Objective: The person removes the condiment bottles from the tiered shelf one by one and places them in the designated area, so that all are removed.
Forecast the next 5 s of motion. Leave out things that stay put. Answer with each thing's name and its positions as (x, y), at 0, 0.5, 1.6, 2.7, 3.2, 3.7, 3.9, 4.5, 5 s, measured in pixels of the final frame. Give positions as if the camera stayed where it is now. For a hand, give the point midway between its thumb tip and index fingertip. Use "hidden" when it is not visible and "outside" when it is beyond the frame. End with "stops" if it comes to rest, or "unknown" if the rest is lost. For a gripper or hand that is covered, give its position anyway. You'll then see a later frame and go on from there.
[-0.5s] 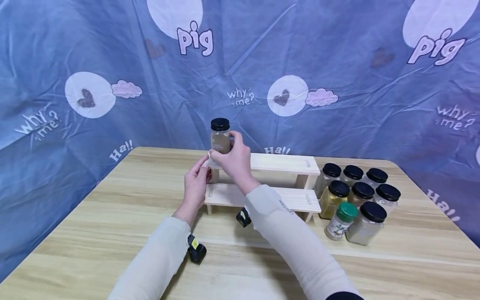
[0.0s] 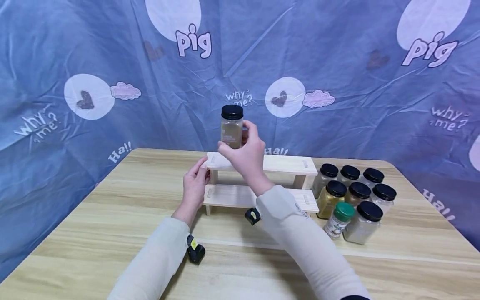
black-lidded jar of brown spice: (232, 129) (252, 125) (328, 145) (410, 178) (429, 192) (417, 209) (411, 212) (400, 216) (392, 220)
right hand: (233, 133) (253, 128) (328, 145) (410, 180) (430, 198) (419, 210) (410, 212) (394, 217) (390, 224)

